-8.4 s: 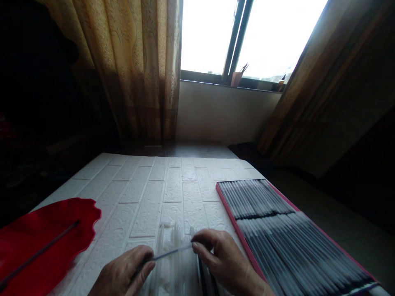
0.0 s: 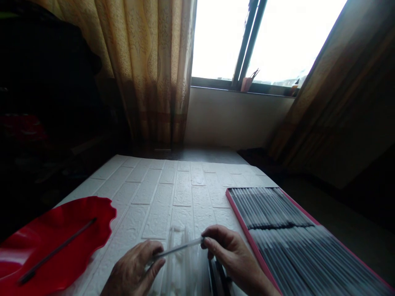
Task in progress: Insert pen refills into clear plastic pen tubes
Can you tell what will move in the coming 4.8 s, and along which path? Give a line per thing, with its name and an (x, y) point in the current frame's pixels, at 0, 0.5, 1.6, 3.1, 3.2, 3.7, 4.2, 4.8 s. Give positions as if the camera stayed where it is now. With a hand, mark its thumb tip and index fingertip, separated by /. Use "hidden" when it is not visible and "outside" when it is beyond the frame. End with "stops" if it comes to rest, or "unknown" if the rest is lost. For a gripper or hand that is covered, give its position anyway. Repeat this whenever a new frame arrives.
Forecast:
small black pen end plug: (203, 239) (203, 239) (204, 238) (205, 239) (206, 239) (217, 236) (221, 246) hidden
left hand: (163, 261)/(164, 254) (163, 263)/(165, 248) (162, 261)/(165, 248) (164, 263)/(167, 253) (164, 262)/(167, 255) (161, 260)/(166, 257) (162, 262)/(167, 257) (165, 263)/(170, 262)
right hand: (200, 241)/(201, 242) (200, 240)/(201, 240) (202, 241)/(202, 239) (204, 241)/(202, 238) (204, 240)/(203, 237) (218, 237)/(215, 236) (226, 250)/(221, 251) (209, 245)/(207, 251)

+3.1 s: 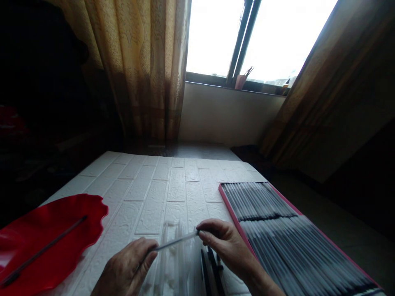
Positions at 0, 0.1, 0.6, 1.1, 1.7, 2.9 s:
small black pen end plug: (198, 232) (199, 231) (209, 229) (213, 238) hidden hidden
left hand: (157, 256)/(161, 247) (157, 256)/(161, 248) (155, 254)/(160, 251) (156, 255)/(161, 251) (159, 257)/(164, 255) (157, 255)/(160, 247)
right hand: (197, 234)/(196, 231) (197, 233)/(196, 230) (210, 229)/(207, 229) (218, 242)/(214, 243) (202, 237)/(200, 243) (209, 221)/(209, 228)

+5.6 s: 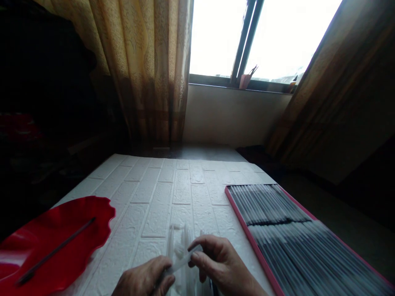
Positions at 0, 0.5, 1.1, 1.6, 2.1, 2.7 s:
clear plastic pen tube: (171, 269) (173, 270) (165, 257) (163, 246) (156, 251) (156, 252)
translucent pen cap: (194, 252) (197, 255) (238, 220) (213, 239) (209, 247) (204, 243)
right hand: (187, 254)/(185, 256) (192, 257)/(192, 265) (226, 222)/(219, 220) (214, 239)/(213, 244) (215, 250)/(211, 250) (210, 248)/(206, 252)

